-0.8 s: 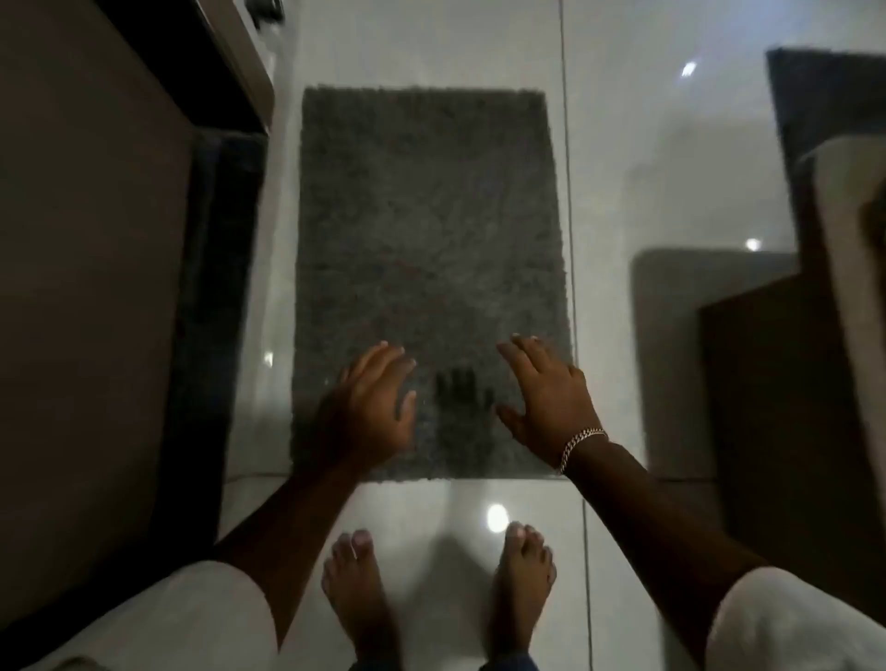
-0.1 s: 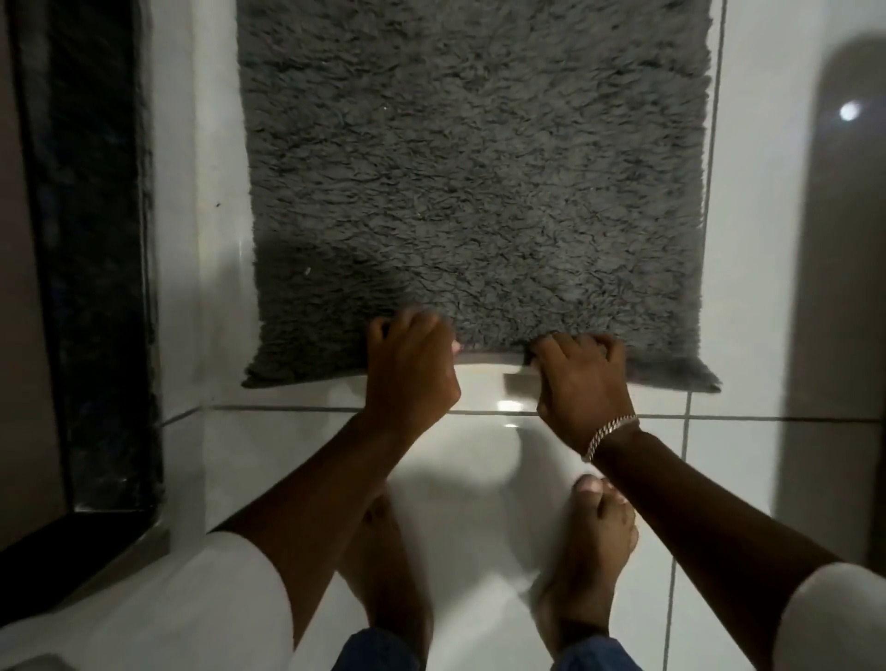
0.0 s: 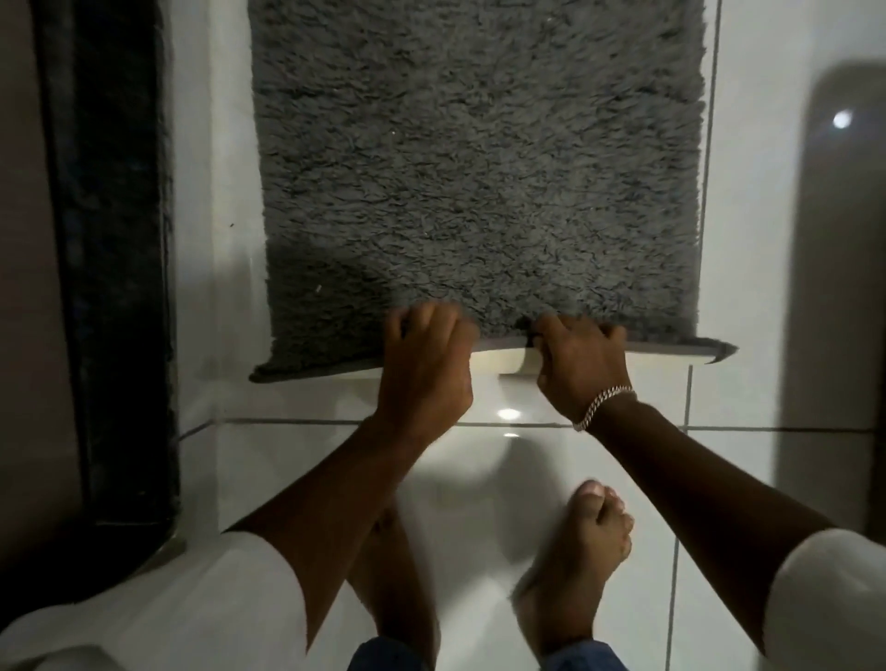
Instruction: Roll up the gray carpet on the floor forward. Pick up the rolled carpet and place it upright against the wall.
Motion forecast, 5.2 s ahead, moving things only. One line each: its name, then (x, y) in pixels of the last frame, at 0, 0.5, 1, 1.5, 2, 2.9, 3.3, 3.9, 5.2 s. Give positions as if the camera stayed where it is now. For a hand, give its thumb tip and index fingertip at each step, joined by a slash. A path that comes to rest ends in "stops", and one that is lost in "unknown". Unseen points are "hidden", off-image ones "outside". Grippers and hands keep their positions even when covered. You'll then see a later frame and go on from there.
gray shaggy carpet with cream backing: (480, 173) (482, 203) (485, 148) (492, 67) (495, 31) outside outside outside outside
left hand: (454, 357)/(461, 340) (433, 350)/(465, 319) (487, 319)/(466, 241) (498, 252)/(475, 177) (498, 175)/(464, 125) outside outside outside outside
right hand: (550, 356)/(542, 337) (525, 351)/(531, 320) (526, 249)/(544, 223) (514, 198)/(534, 155) (513, 174)/(523, 129) outside outside outside outside

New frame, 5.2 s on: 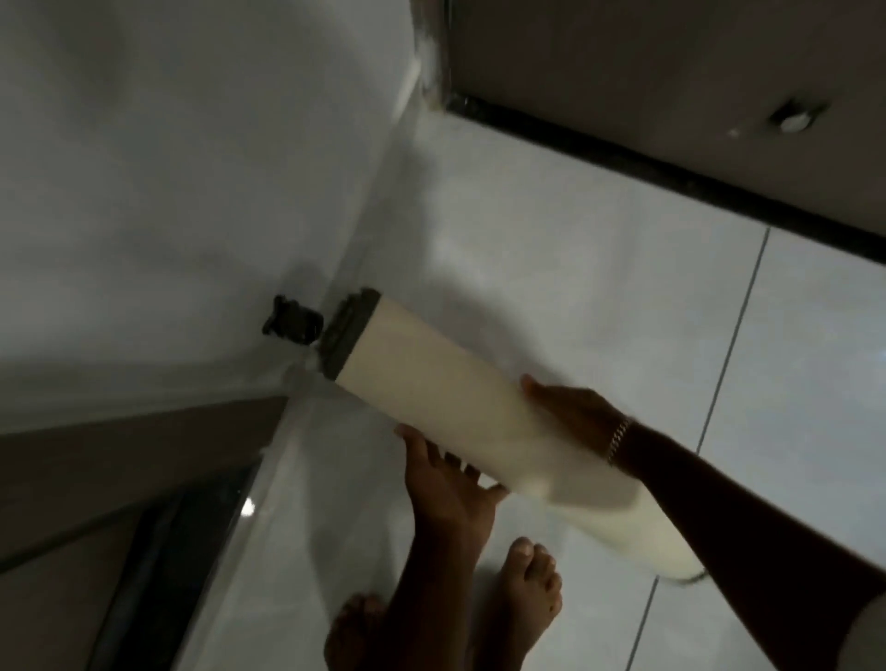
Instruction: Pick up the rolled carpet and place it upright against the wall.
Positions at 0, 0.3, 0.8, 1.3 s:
gray shaggy carpet with cream backing: (505, 436) (546, 298) (474, 64) hidden
left hand: (403, 420)/(443, 408) (412, 233)/(482, 237) outside unknown
right hand: (514, 378)/(515, 404) (600, 203)/(567, 265) (544, 6)/(529, 48) unknown

